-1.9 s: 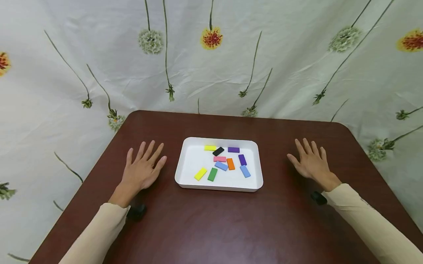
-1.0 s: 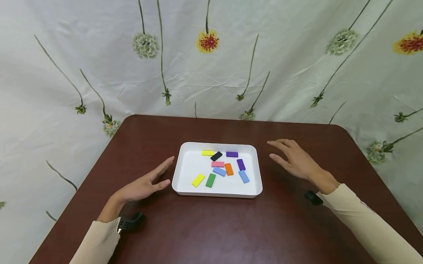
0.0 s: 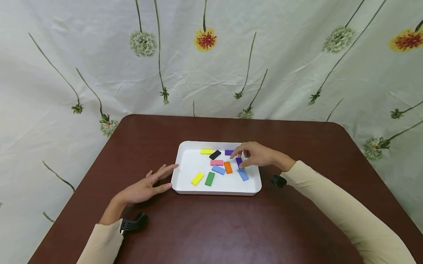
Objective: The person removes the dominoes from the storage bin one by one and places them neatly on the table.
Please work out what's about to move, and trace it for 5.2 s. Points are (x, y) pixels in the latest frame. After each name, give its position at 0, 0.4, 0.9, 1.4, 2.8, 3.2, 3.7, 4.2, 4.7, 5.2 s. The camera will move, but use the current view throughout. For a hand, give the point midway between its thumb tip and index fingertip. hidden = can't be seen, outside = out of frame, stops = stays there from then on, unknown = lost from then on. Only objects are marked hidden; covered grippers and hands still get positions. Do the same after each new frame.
orange domino: (228, 167) (228, 167) (228, 168) (228, 163) (266, 149) (268, 154) (267, 156) stops
right hand: (227, 163) (220, 169) (219, 169) (220, 164) (256, 151) (258, 156) (257, 158) (256, 155) (248, 150) (239, 154)

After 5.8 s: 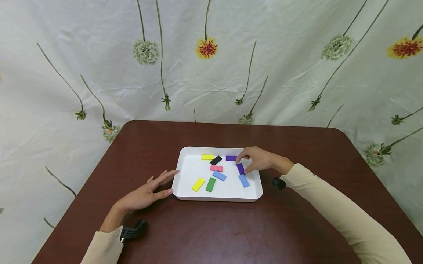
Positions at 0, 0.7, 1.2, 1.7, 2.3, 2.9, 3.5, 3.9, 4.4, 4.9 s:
purple domino: (241, 169) (241, 169) (241, 167) (245, 161) (258, 154) (274, 158) (277, 162) stops
right hand: (232, 168) (231, 170) (233, 168) (236, 162) (250, 155) (266, 159) (268, 163) (268, 163) (262, 156) (247, 162)

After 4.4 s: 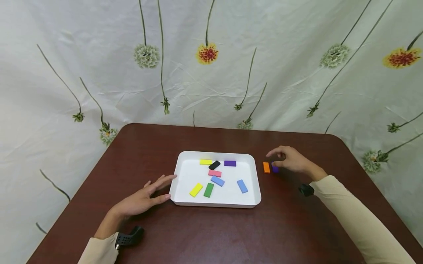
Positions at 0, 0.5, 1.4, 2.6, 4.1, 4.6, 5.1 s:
light blue domino: (243, 186) (243, 186) (243, 186) (241, 187) (273, 165) (285, 166) (283, 166)
right hand: (261, 161) (246, 166) (236, 181) (230, 189) (264, 169) (274, 169) (274, 168)

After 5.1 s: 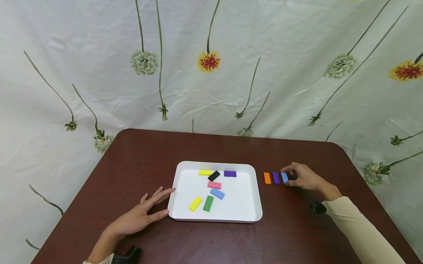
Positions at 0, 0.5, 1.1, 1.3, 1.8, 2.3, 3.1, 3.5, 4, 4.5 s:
purple domino: (230, 174) (230, 174) (230, 174) (230, 174) (230, 174) (230, 174) (237, 185) (241, 181) (263, 173) (289, 177)
right hand: (275, 178) (274, 178) (267, 177) (257, 174) (233, 171) (225, 172) (228, 188) (232, 185) (253, 176) (279, 179)

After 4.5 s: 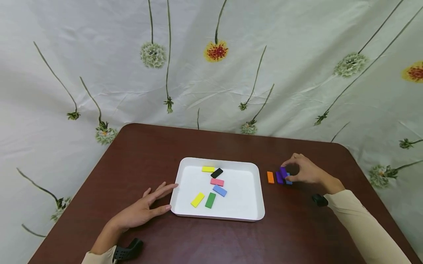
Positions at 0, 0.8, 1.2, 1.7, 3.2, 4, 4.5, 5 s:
purple domino: (284, 172) (297, 178) stops
light blue domino: (220, 191) (220, 191) (220, 191) (220, 191) (220, 191) (223, 192) (231, 185) (270, 167)
right hand: (274, 174) (287, 179) (288, 179) (281, 173) (213, 190) (212, 192) (221, 185) (259, 168)

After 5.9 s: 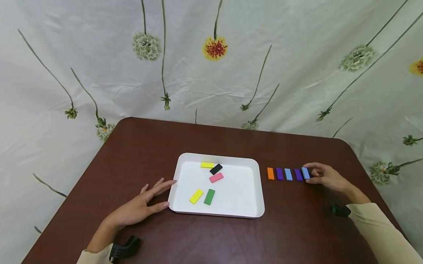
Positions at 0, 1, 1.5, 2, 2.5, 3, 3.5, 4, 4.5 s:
pink domino: (216, 177) (216, 177) (216, 177) (216, 177) (216, 177) (216, 177) (216, 178) (220, 178) (262, 177)
right hand: (295, 173) (298, 175) (285, 168) (252, 161) (224, 166) (211, 176) (208, 178) (212, 178) (253, 178)

